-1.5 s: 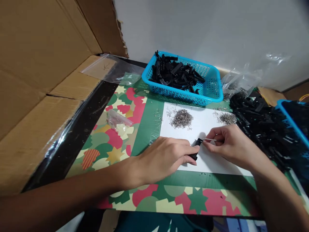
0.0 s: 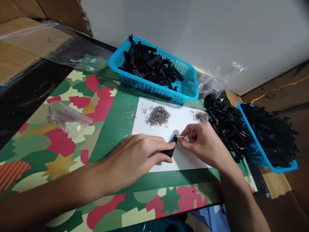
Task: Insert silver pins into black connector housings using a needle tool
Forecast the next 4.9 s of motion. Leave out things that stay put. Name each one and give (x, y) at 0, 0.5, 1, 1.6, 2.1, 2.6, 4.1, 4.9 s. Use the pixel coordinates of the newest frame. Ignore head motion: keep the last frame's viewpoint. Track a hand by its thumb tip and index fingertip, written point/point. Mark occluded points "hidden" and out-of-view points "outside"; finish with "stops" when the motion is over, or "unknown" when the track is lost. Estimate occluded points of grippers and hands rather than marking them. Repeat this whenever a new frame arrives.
metal needle tool: (183, 137) (183, 139) (192, 123) (204, 117) (189, 123) (187, 124) (202, 118) (190, 82)
black connector housing: (171, 147) (169, 145) (168, 141) (167, 140) (168, 141) (168, 142) (179, 127) hidden
left hand: (169, 155)/(178, 152) (164, 149)/(175, 143) (168, 150)/(171, 139) (166, 147)/(168, 137) (167, 149)/(169, 139) (165, 151)/(170, 142) (163, 138)/(166, 114) (152, 148)/(163, 151)
right hand: (180, 141)/(180, 142) (177, 140)/(178, 143) (185, 121)/(180, 134) (191, 117)/(185, 126) (181, 131)/(180, 135) (179, 132)/(179, 136) (192, 118)/(186, 126) (190, 84)/(188, 87)

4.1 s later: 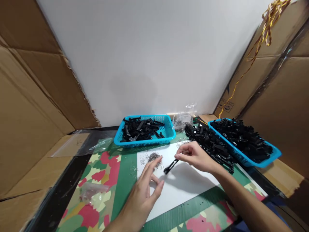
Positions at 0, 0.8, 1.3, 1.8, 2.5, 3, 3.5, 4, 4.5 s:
metal needle tool: (182, 153) (170, 130) (169, 139) (168, 150) (177, 160) (190, 150) (185, 157) (173, 174) (174, 172)
black connector housing: (171, 166) hidden hidden (162, 162) (165, 172) (165, 175) (163, 166) (164, 173) (160, 168)
left hand: (163, 179)/(161, 159) (160, 190)/(169, 190) (161, 193)/(169, 192) (159, 177)/(153, 160) (164, 180)/(161, 181) (163, 177)/(162, 180) (161, 172)/(165, 178) (165, 177)/(164, 187) (163, 174)/(163, 182)
right hand: (174, 156)/(177, 161) (170, 132)/(171, 132) (157, 132)/(158, 126) (168, 152)/(169, 156) (176, 164)/(183, 165) (188, 156)/(188, 157) (179, 162)/(183, 163) (165, 183)/(166, 184) (162, 177)/(164, 182)

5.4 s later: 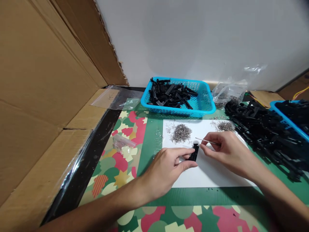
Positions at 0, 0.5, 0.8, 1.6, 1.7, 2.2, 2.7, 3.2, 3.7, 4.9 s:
metal needle tool: (205, 140) (204, 141) (204, 141) (213, 140) (213, 140) (212, 142) (212, 138) (212, 138) (225, 122) (196, 137)
black connector housing: (194, 153) (194, 153) (194, 153) (195, 153) (196, 153) (196, 155) (197, 154) (197, 154) (195, 149) (183, 129)
left hand: (197, 162)/(196, 151) (197, 163)/(198, 151) (196, 163)/(199, 154) (195, 162)/(201, 155) (194, 163)/(201, 154) (198, 164)/(201, 154) (197, 164)/(199, 153) (194, 163)/(199, 161) (194, 156)/(197, 147) (182, 137)/(184, 140)
right hand: (200, 146)/(203, 151) (201, 145)/(201, 150) (200, 145)/(204, 152) (203, 142)/(209, 150) (210, 133)/(209, 142) (206, 141)/(206, 149) (204, 145)/(201, 148) (204, 145)/(201, 147) (211, 131)/(211, 134) (196, 141)/(193, 142)

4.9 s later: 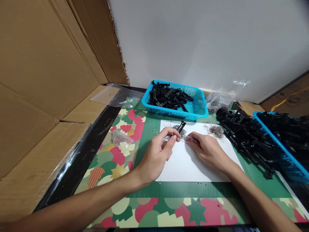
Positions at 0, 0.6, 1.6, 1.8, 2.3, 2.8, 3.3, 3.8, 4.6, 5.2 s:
metal needle tool: (190, 138) (194, 142) (204, 150) (207, 151) (202, 152) (197, 159) (195, 162) (196, 163) (197, 165) (200, 158)
black connector housing: (180, 129) (180, 129) (185, 145) (185, 141) (185, 134) (186, 137) (185, 136) (186, 137) (187, 138) (192, 143)
left hand: (178, 135)/(180, 138) (178, 136)/(180, 140) (189, 147)/(183, 156) (189, 145)/(184, 153) (183, 141)/(185, 146) (188, 149)/(184, 135) (187, 148)/(183, 135) (187, 149)/(185, 135) (189, 148)/(184, 138) (187, 142)/(186, 144)
right hand: (190, 142)/(187, 143) (190, 142)/(191, 144) (189, 152)/(186, 152) (189, 148)/(185, 149) (193, 148)/(189, 148) (193, 150)/(187, 154) (193, 152)/(188, 157) (196, 153)/(189, 155) (197, 154)/(189, 150) (195, 149)/(188, 147)

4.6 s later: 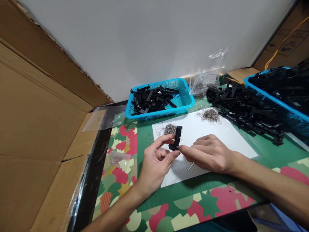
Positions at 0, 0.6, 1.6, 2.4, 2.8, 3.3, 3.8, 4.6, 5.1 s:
metal needle tool: (191, 165) (194, 155) hidden (190, 131) (187, 135) (187, 136) (186, 136) (189, 141) hidden
black connector housing: (177, 138) (183, 141) (185, 144) (189, 150) (187, 152) (187, 153) (187, 153) (188, 150) (184, 144)
left hand: (181, 149)/(176, 138) (176, 144)/(181, 142) (179, 151)/(177, 146) (183, 157)/(184, 156) (185, 158)/(186, 155) (185, 157)/(186, 155) (185, 158)/(186, 155) (184, 156)/(185, 154) (174, 150)/(177, 145)
right hand: (189, 153)/(180, 151) (188, 147)/(180, 149) (193, 135)/(187, 140) (183, 134)/(186, 139) (180, 148)/(186, 150) (179, 149)/(187, 151) (179, 150)/(186, 151) (183, 150)/(185, 154) (187, 143)/(183, 144)

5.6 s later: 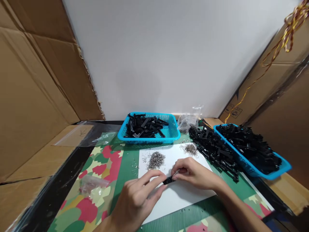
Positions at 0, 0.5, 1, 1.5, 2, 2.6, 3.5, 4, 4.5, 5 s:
metal needle tool: hidden hidden hidden hidden (195, 182) (186, 179) (174, 162) (170, 168) (176, 170) (176, 187)
black connector housing: (170, 179) (203, 127) hidden hidden hidden hidden hidden hidden hidden hidden
black connector housing: hidden hidden hidden (166, 131) (186, 201) (175, 195) (153, 157) (158, 164) stops
left hand: (161, 183)/(168, 179) (154, 192)/(170, 181) (153, 205)/(168, 201) (152, 194)/(166, 190) (174, 206)/(178, 202) (171, 202)/(176, 196) (157, 169)/(159, 169) (163, 178)/(163, 180) (165, 175)/(163, 177) (165, 174)/(164, 177)
right hand: (171, 179)/(170, 180) (204, 132)/(205, 135) (161, 131)/(165, 130) (165, 134)/(167, 133) (196, 196)/(191, 199) (181, 195)/(178, 191) (168, 166)/(171, 170) (163, 176)/(162, 182) (163, 178)/(163, 182) (172, 178)/(166, 183)

